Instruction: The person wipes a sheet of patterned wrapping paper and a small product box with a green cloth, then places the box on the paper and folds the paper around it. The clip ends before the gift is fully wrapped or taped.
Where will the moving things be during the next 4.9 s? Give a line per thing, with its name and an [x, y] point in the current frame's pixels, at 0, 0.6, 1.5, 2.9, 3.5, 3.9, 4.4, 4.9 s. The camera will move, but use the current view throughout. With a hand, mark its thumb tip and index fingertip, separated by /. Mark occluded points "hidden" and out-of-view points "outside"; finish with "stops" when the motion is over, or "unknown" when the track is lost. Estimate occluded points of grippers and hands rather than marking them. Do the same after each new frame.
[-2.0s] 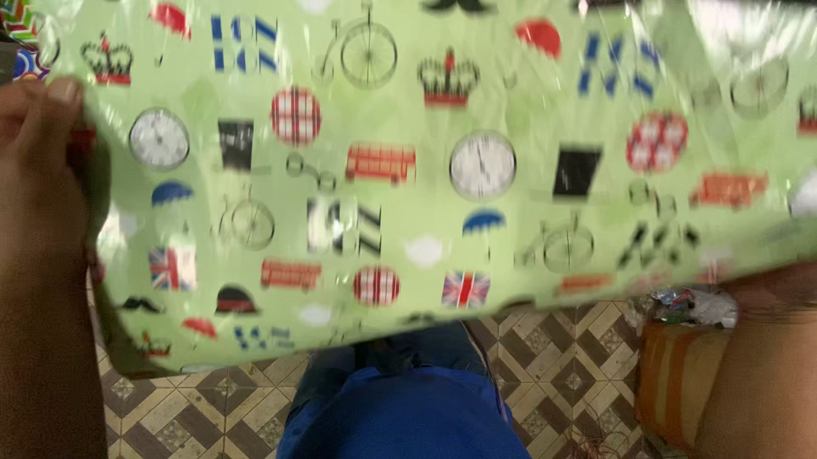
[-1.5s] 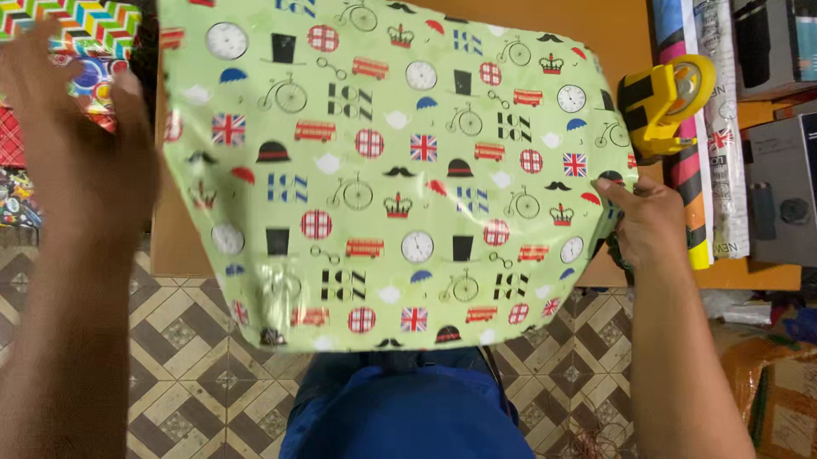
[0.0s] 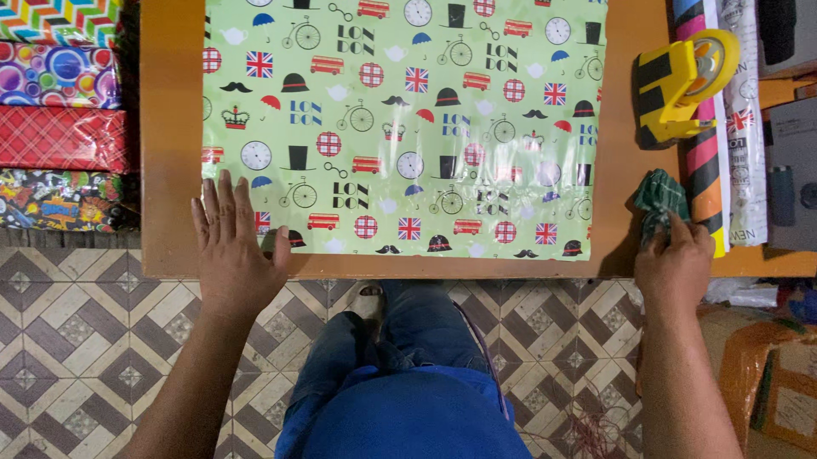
green plaid cloth: [661, 204] [558, 151] outside outside [433, 52] [408, 149] outside [351, 39]
left hand: [283, 228]/[237, 178] [399, 240]/[379, 178] [385, 226]/[371, 182] [383, 227]/[371, 182] [380, 226]/[360, 183] [371, 226]/[359, 181] stops
right hand: [657, 231]/[671, 214] [552, 208]/[560, 173] [572, 56]/[586, 25] [515, 53]/[503, 30] [493, 118]/[471, 91] [437, 210]/[413, 190] [464, 29]/outside [424, 120]/[401, 91]

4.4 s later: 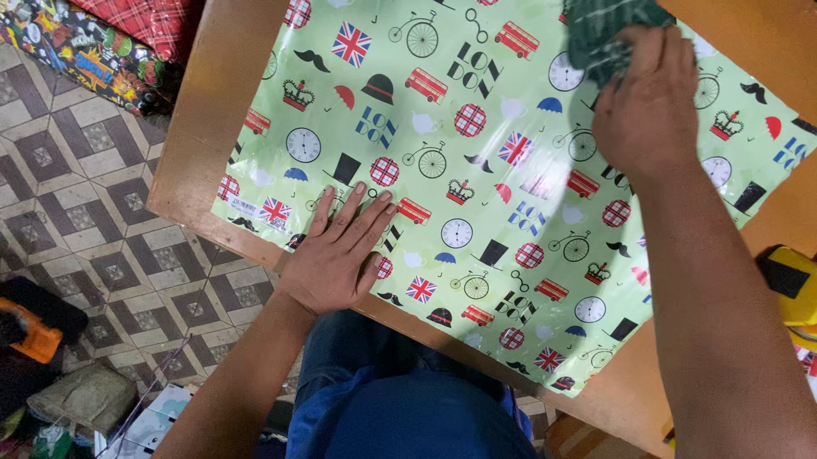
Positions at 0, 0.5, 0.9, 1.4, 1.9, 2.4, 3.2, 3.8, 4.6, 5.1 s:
green plaid cloth: [613, 36] [473, 118] [453, 125] outside [358, 211] outside [252, 92] outside [224, 202] [337, 183]
left hand: [378, 258]/[391, 206] [379, 255]/[391, 205] [379, 250]/[354, 191] [320, 254]/[245, 214] [319, 253]/[243, 212] [319, 256]/[242, 212] [314, 261]/[246, 218] [315, 261]/[247, 216] [248, 262]/[187, 224] [317, 223]/[268, 153]
right hand: [619, 88]/[627, 42] [502, 179]/[495, 137] [464, 190]/[452, 137] [615, 65]/[634, 8] [400, 254]/[364, 219] [542, 20]/outside [306, 144]/[246, 98] outside [280, 236]/[231, 195] [381, 227]/[337, 185]

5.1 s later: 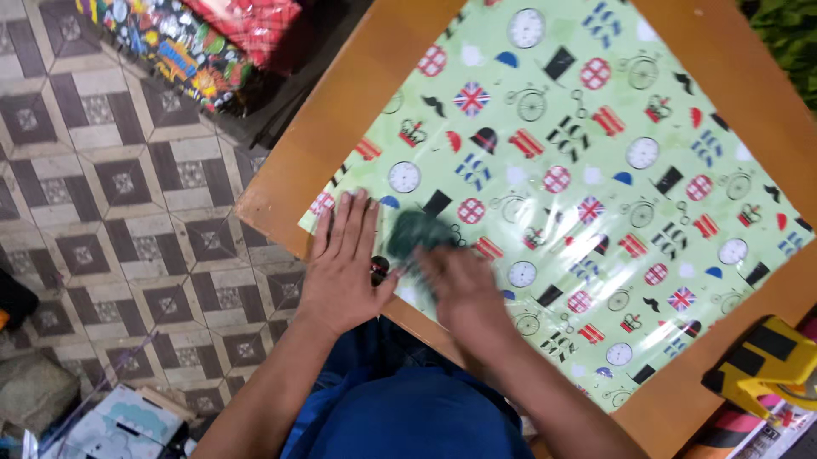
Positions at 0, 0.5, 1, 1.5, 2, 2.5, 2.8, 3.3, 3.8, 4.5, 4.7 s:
green plaid cloth: [421, 237] [725, 128] [582, 191] [592, 247] [667, 367] [546, 304] [640, 406] [485, 269] [417, 244] [369, 238] [366, 196]
left hand: [399, 273]/[371, 202] [411, 274]/[374, 202] [406, 275]/[370, 202] [398, 275]/[361, 203] [400, 272]/[364, 198] [394, 267]/[360, 188] [373, 251]/[350, 179] [341, 208]/[357, 165] [351, 216]/[374, 164] [370, 275]/[363, 203] [401, 254]/[403, 184]
right hand: [451, 284]/[424, 242] [701, 188]/[718, 153] [591, 242]/[594, 204] [578, 293]/[593, 270] [625, 374]/[675, 364] [506, 343]/[548, 312] [602, 411]/[652, 404] [461, 318]/[479, 268] [429, 309]/[458, 259] [512, 340]/[577, 327] [515, 343]/[580, 330]

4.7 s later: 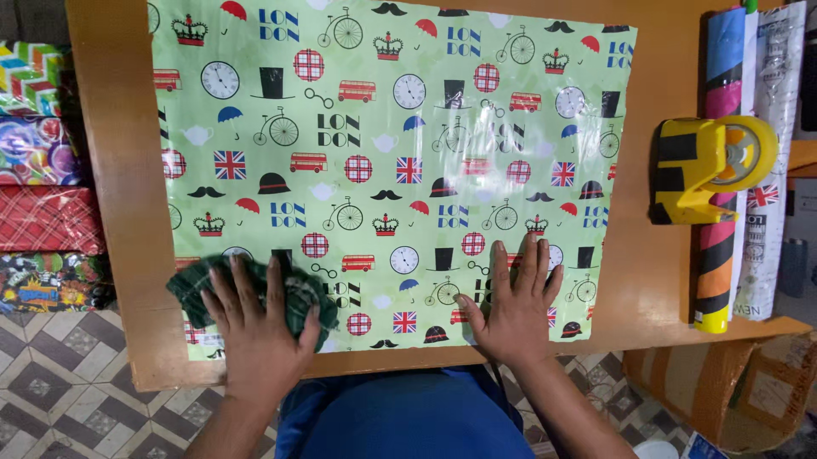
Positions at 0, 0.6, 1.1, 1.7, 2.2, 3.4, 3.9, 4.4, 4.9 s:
green plaid cloth: [253, 293] [204, 51] [427, 186] [283, 80] [622, 67] [443, 101] [641, 121] [582, 163] [575, 189]
left hand: [321, 307]/[273, 259] [261, 58]/outside [408, 184]/[395, 119] [276, 195]/[231, 132] [281, 191]/[237, 129] [232, 215]/[207, 157] [240, 228]/[208, 175] [228, 255]/[213, 206] [230, 269]/[209, 222]
right hand: [465, 296]/[507, 245] [471, 296]/[511, 244] [499, 220]/[506, 175] [252, 146]/[262, 64] [584, 80]/[623, 38] [436, 179]/[444, 124] [588, 160]/[623, 122] [548, 214]/[575, 171] [544, 243]/[571, 201]

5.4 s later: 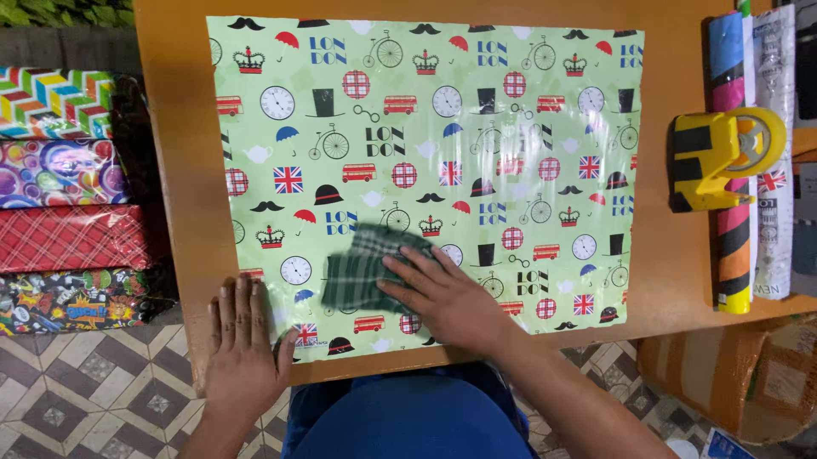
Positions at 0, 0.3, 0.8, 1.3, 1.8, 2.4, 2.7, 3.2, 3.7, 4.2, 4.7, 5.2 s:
green London-print wrapping paper sheet: [437, 185] [437, 185] [437, 185] [437, 185] [437, 185] [437, 185] [437, 185] [437, 185] [437, 185] [437, 185] [437, 185] [424, 196]
green plaid cloth: [377, 268] [495, 63] [310, 75] [193, 220] [283, 134] [325, 266] [284, 354] [378, 262] [642, 308] [635, 283] [711, 291] [721, 291]
left hand: [295, 328]/[250, 282] [296, 332]/[256, 287] [293, 337]/[255, 291] [292, 337]/[255, 292] [291, 337]/[252, 291] [349, 313]/[328, 275] [299, 366]/[271, 338] [324, 319]/[298, 275] [328, 314]/[292, 271] [324, 315]/[288, 273] [291, 326]/[246, 292] [267, 365]/[257, 328]
right hand: [421, 315]/[392, 270] [485, 130]/[493, 79] [380, 153]/[354, 101] [305, 247]/[256, 227] [359, 209]/[332, 160] [440, 268]/[447, 221] [432, 281]/[445, 233] [351, 314]/[332, 250] [596, 313]/[632, 279] [586, 303]/[614, 258] [618, 298]/[670, 273] [576, 336]/[569, 302]

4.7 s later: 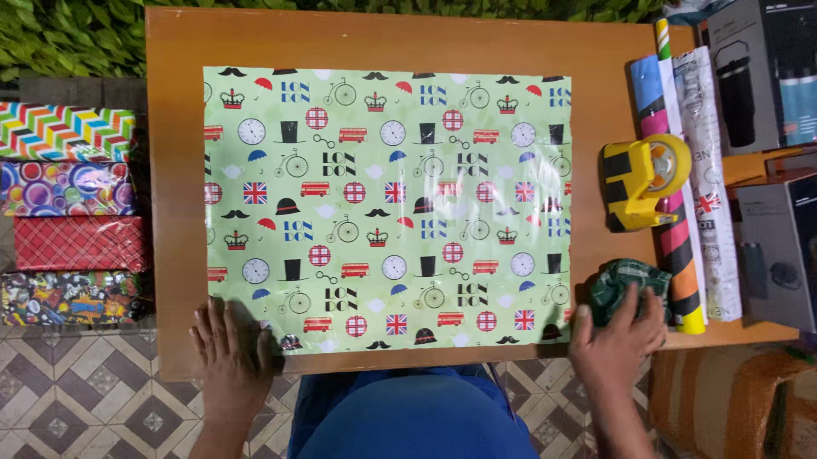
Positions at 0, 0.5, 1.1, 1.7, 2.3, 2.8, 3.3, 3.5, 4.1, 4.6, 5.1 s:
green London-print wrapping paper sheet: [388, 208] [386, 217] [393, 216] [421, 310] [399, 241] [398, 189] [397, 145] stops
left hand: [264, 335]/[225, 303] [242, 373]/[234, 337] [214, 373]/[219, 340] [54, 310]/[48, 286] [158, 224]/[92, 193] [319, 292]/[270, 262] [340, 288]/[292, 256] [340, 289]/[290, 257] [341, 286]/[296, 254] [347, 280]/[301, 249] [346, 270]/[300, 238]
right hand: [579, 313]/[627, 287] [544, 354]/[533, 318] [562, 349]/[552, 330] [730, 263]/[718, 242] [562, 187]/[576, 172] [536, 226]/[568, 186] [470, 273]/[500, 232] [468, 278]/[497, 235] [468, 278]/[496, 235] [479, 279]/[502, 240] [575, 324]/[597, 300]

